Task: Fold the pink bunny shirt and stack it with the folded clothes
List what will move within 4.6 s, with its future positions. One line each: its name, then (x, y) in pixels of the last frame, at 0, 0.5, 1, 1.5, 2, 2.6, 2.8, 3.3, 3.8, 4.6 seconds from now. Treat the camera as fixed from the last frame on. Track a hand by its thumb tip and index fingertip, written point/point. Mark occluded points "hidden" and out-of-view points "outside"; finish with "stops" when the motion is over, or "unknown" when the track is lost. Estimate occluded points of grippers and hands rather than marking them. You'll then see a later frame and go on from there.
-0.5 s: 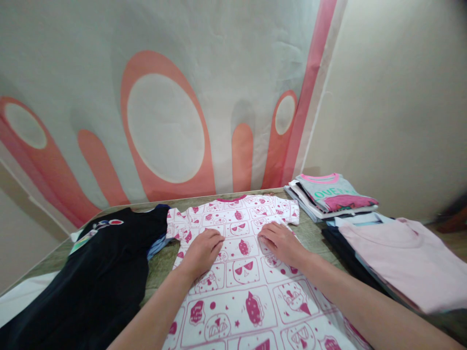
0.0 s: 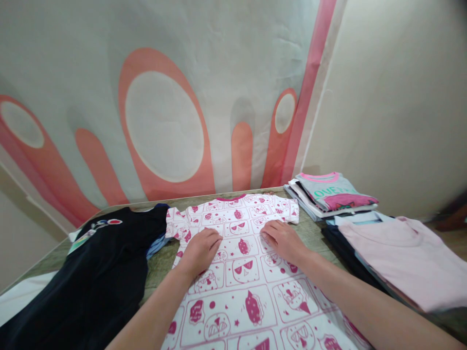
left hand: (220, 241)/(225, 242) (219, 241)/(223, 243) (221, 242)/(225, 241) (231, 251)/(235, 238) (217, 239)/(217, 235) (222, 247)/(224, 232) (219, 245)/(220, 230) (219, 244)/(220, 230) (219, 245)/(220, 230) (177, 225)/(168, 217)
right hand: (266, 234)/(263, 235) (267, 234)/(264, 236) (264, 238)/(259, 237) (257, 245)/(251, 236) (265, 236)/(262, 230) (263, 241)/(254, 232) stops

